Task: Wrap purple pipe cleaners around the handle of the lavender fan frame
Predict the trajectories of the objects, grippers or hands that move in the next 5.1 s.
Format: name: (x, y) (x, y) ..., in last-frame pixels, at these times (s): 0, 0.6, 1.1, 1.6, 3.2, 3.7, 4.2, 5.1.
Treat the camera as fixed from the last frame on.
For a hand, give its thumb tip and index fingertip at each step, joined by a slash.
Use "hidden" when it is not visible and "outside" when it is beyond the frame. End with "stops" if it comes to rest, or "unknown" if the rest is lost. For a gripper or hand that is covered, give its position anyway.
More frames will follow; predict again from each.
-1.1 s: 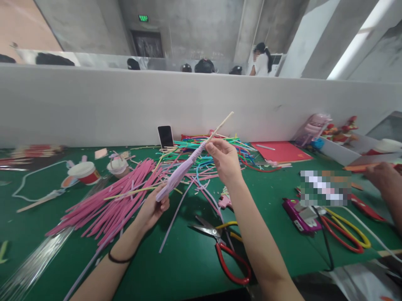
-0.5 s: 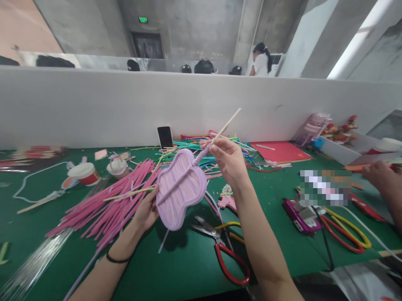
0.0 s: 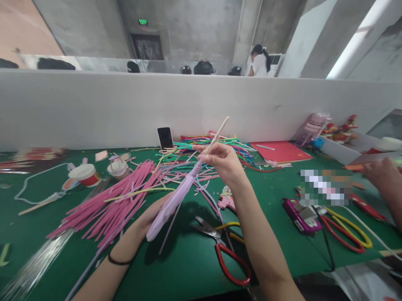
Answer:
lavender pipe-cleaner fan with wooden handle: (174, 201) (179, 172) (181, 171) (178, 171) (191, 183) (188, 191) (180, 212) (201, 222)
left hand: (175, 199)/(178, 193) (171, 191)/(164, 201) (171, 189)/(168, 196) (166, 188)/(166, 186) (122, 200)/(124, 201) unknown
right hand: (201, 159)/(207, 158) (212, 140)/(213, 140) (211, 139)/(212, 138) (197, 145)/(193, 145) (197, 162)/(197, 162) (198, 162)/(198, 160) (189, 176)/(188, 171) (199, 185)/(197, 183)

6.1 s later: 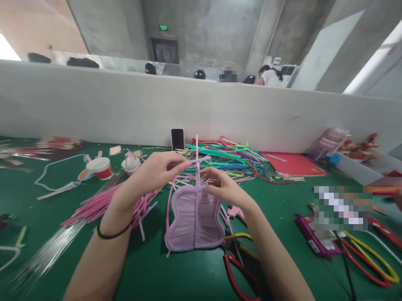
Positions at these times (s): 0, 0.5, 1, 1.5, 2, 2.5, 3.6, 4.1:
lavender pipe-cleaner fan with wooden handle: (195, 216) (196, 215) (195, 217) (196, 213) (192, 208) (196, 196) stops
long purple pipe cleaner: (148, 181) (189, 160) (140, 155) (135, 119) (189, 106) (273, 165) (229, 214) (242, 195)
left hand: (190, 164)/(186, 172) (193, 162)/(198, 163) (180, 162)/(189, 160) (200, 163)/(192, 167) (208, 168)/(205, 164) (204, 160)/(198, 157) (201, 156)/(201, 156) (199, 158)/(199, 157)
right hand: (206, 190)/(198, 177) (200, 164)/(196, 168) (198, 164)/(197, 163) (202, 163)/(204, 162) (212, 156)/(210, 155) (212, 155)/(213, 158) (200, 166)/(197, 168) (201, 164)/(202, 165)

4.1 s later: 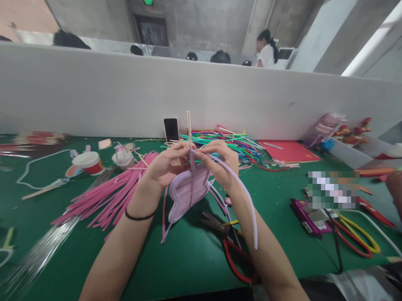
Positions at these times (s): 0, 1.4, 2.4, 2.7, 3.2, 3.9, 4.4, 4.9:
lavender pipe-cleaner fan with wooden handle: (189, 190) (196, 191) (193, 177) (196, 174) (203, 184) (201, 190) (196, 188) (191, 181)
long purple pipe cleaner: (242, 186) (236, 151) (259, 175) (249, 164) (258, 157) (258, 160) (251, 156) (252, 160)
left hand: (193, 148)/(193, 147) (199, 154)/(198, 155) (201, 150)/(200, 145) (202, 149)/(200, 145) (194, 147)/(195, 147) (200, 145)/(198, 145) (201, 155)/(195, 153) (196, 154)/(200, 149)
right hand: (195, 154)/(196, 155) (198, 153)/(201, 154) (201, 149)/(197, 149) (200, 146)/(198, 149) (197, 150)/(195, 152) (200, 147)/(197, 152) (195, 154)/(193, 158) (196, 152)/(193, 155)

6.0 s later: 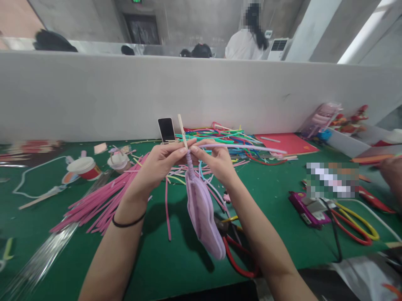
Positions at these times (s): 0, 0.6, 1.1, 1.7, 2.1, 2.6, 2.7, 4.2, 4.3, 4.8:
lavender pipe-cleaner fan with wooden handle: (202, 209) (187, 198) (186, 189) (196, 182) (188, 181) (188, 186) (175, 196) (187, 200) (190, 200) (192, 193)
long purple pipe cleaner: (241, 146) (251, 140) (239, 138) (240, 144) (254, 153) (250, 147) (248, 146) (249, 146) (241, 147) (238, 146)
left hand: (191, 150)/(198, 144) (192, 161)/(184, 164) (189, 153)/(192, 157) (196, 151)/(195, 155) (193, 152)/(197, 154) (194, 154)/(196, 154) (193, 154)/(198, 154) (201, 154)/(199, 154) (202, 154)/(196, 154) (201, 155)/(198, 158)
right hand: (190, 148)/(191, 154) (186, 151)/(186, 156) (188, 147)/(190, 151) (195, 144)/(196, 147) (193, 146)/(191, 146) (192, 148)/(192, 149) (195, 147)/(194, 147) (197, 144)/(196, 145) (196, 144)/(195, 145) (194, 146)/(193, 147)

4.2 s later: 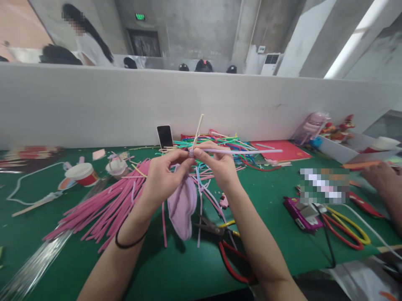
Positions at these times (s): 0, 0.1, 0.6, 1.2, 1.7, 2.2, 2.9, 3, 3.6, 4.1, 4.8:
lavender pipe-cleaner fan with wooden handle: (183, 203) (186, 204) (187, 197) (187, 204) (179, 195) (180, 191) (186, 198) (193, 196) (195, 198) (189, 199) (197, 195)
long purple pipe cleaner: (240, 152) (233, 153) (230, 153) (231, 152) (231, 149) (225, 150) (231, 151) (231, 151) (228, 146) (229, 140) (224, 140)

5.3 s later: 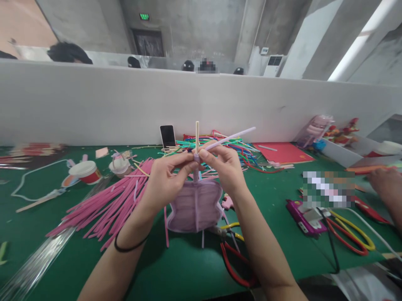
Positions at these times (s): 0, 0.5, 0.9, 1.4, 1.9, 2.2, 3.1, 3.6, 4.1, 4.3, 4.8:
lavender pipe-cleaner fan with wooden handle: (196, 205) (197, 210) (193, 214) (201, 191) (207, 190) (192, 191) (201, 200) (197, 197) (210, 203) (208, 197) (204, 206)
long purple pipe cleaner: (228, 139) (231, 140) (231, 141) (231, 143) (237, 141) (234, 142) (231, 140) (238, 142) (223, 138) (232, 138) (228, 139)
left hand: (200, 163)/(204, 163) (203, 161)/(201, 164) (204, 163)/(203, 164) (201, 164)/(204, 162) (204, 161)/(202, 157) (198, 163)/(201, 161) (204, 167)/(208, 166) (204, 160)/(201, 162) (209, 169)/(211, 171) (205, 163)/(205, 159) (207, 163)/(209, 166)

